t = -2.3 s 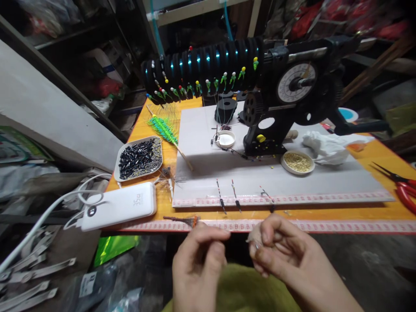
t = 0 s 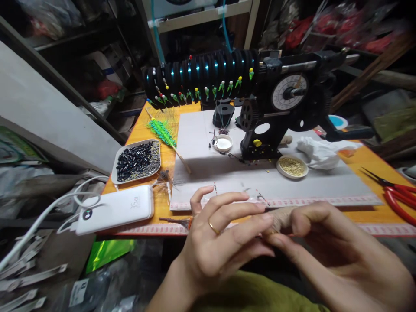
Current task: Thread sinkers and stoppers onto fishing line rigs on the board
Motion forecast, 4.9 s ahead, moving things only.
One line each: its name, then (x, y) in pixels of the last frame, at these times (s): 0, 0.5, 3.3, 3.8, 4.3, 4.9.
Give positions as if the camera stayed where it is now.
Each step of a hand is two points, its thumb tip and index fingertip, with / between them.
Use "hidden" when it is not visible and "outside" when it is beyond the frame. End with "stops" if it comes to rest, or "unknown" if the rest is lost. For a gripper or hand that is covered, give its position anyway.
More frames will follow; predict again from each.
fishing line rig with sinker and stoppers: (269, 234) (255, 233) (243, 223) (246, 224) (244, 224) (240, 229)
left hand: (277, 249)/(270, 225) (236, 225)/(249, 233) (225, 224)/(230, 232) (234, 226)/(242, 232) (234, 226)/(238, 231) (236, 229)/(238, 235)
right hand: (273, 236)/(298, 240) (272, 251)/(281, 252) unknown

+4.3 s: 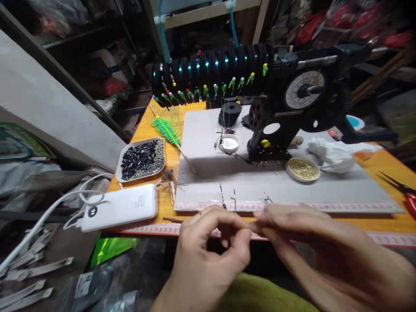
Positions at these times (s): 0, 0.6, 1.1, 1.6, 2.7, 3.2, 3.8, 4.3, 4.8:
fishing line rig with sinker and stoppers: (252, 229) (249, 234) (252, 231) (249, 226) (250, 231) (247, 230) (244, 233) (245, 238) (250, 236)
left hand: (242, 230)/(246, 235) (244, 233)/(246, 240) (242, 233)/(251, 233) (240, 229)/(246, 235) (241, 238)/(245, 226) (238, 233)/(245, 239) (241, 233)/(242, 243) (235, 240)/(238, 244) (242, 237)/(242, 245)
right hand: (271, 239)/(272, 231) (266, 251)/(246, 252) (261, 232)/(259, 243) (261, 230)/(252, 231) (259, 231)/(256, 231) (259, 232)/(255, 234) (258, 232)/(249, 242) (255, 237)/(255, 244) unknown

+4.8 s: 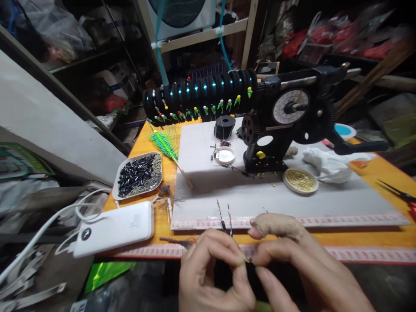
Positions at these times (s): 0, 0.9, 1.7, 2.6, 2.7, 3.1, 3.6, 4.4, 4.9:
fishing line rig with sinker and stoppers: (249, 261) (256, 250) (261, 257) (259, 253) (257, 250) (247, 225) (238, 224) (242, 223) (246, 222)
left hand: (241, 262)/(241, 273) (245, 256)/(252, 262) (271, 268)/(272, 271) (256, 249)/(256, 255) (255, 248)/(256, 256) (235, 229)/(246, 227) (220, 225)/(229, 227) stops

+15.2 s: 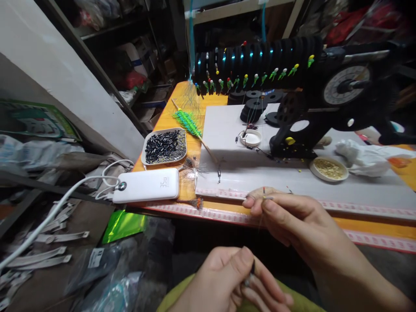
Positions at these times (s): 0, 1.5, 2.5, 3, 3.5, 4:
fishing line rig with sinker and stoppers: (256, 247) (255, 181) (252, 203) (253, 222) (251, 227) (251, 230)
left hand: (251, 248)/(287, 306) (255, 189)/(262, 212) (240, 217)/(258, 246) (231, 232)/(257, 271) (234, 241)/(259, 277) (232, 244)/(259, 284)
right hand: (258, 204)/(248, 214) (265, 133)/(296, 170) (262, 135)/(292, 160) (266, 138)/(298, 163) (265, 139)/(297, 166) (269, 136)/(299, 164)

